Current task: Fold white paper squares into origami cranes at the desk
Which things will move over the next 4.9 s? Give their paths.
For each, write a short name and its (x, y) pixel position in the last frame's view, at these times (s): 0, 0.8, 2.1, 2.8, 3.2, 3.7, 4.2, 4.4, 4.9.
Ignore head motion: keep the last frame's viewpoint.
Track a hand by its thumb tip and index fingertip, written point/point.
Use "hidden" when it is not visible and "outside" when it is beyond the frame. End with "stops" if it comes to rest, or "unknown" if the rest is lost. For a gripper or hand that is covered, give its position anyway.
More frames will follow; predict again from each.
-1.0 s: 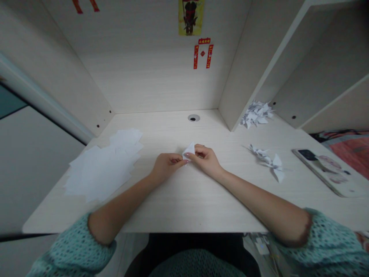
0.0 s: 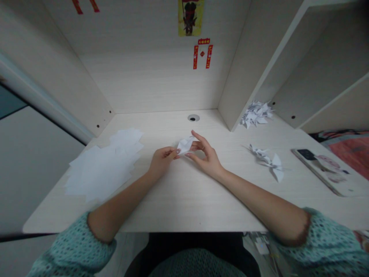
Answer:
right hand: (187, 155)/(193, 131) (187, 156)/(185, 141) (188, 154)/(184, 147) (188, 154)/(187, 149) (188, 153)/(187, 150) (188, 152)/(188, 153) (189, 150)/(189, 151) stops

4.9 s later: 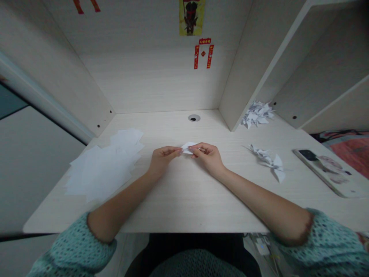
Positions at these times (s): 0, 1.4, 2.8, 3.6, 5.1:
left hand: (182, 151)/(182, 150) (180, 149)/(180, 147) (185, 153)/(185, 147) (182, 151)/(182, 145) (187, 156)/(182, 142)

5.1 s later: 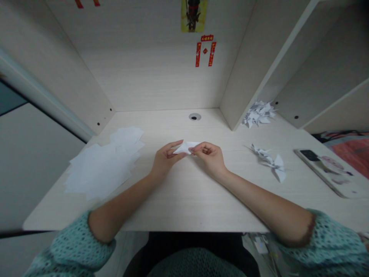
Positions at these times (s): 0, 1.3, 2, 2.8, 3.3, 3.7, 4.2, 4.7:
left hand: (187, 155)/(183, 141) (187, 156)/(185, 141) (187, 153)/(189, 156) (189, 157)/(190, 161) (189, 156)/(188, 156) (184, 151)/(178, 140) (185, 153)/(186, 145) (186, 155)/(186, 145)
right hand: (192, 150)/(194, 151) (194, 146)/(197, 146) (189, 153)/(193, 140) (192, 150)/(196, 135) (191, 154)/(185, 140) (187, 156)/(186, 150) stops

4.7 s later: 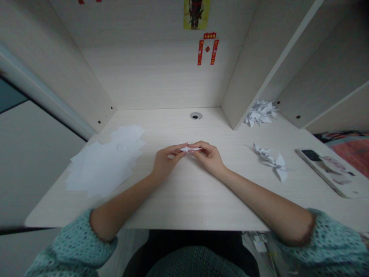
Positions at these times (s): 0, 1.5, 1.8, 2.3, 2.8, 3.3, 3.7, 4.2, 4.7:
left hand: (187, 153)/(187, 144) (186, 151)/(187, 149) (185, 150)/(186, 149) (183, 148)/(184, 147) (182, 149)/(183, 146) (182, 148)/(183, 145) (185, 150)/(186, 149) stops

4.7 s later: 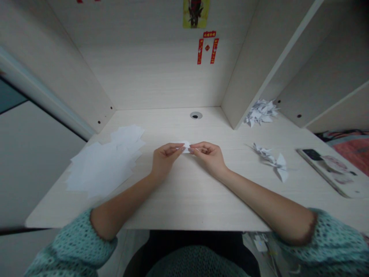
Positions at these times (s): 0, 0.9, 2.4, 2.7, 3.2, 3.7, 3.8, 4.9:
left hand: (184, 149)/(183, 145) (188, 152)/(184, 156) (181, 148)/(181, 152) (180, 146)/(179, 153) (178, 145)/(179, 149) (183, 148)/(176, 136) (183, 149)/(169, 130) (184, 151)/(186, 147)
right hand: (191, 150)/(191, 148) (191, 151)/(194, 150) (189, 153)/(196, 153) (190, 152)/(199, 152) (195, 147)/(188, 142) (191, 150)/(189, 145) (191, 151)/(190, 146) (191, 152)/(190, 152)

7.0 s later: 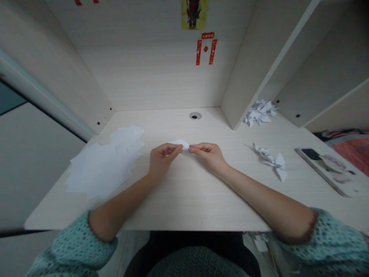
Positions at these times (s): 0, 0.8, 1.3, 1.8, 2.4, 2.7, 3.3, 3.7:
left hand: (182, 149)/(181, 148) (182, 150)/(181, 149) (183, 150)/(183, 150) (184, 150)/(184, 149) (184, 149)/(174, 151) (185, 151)/(176, 141) stops

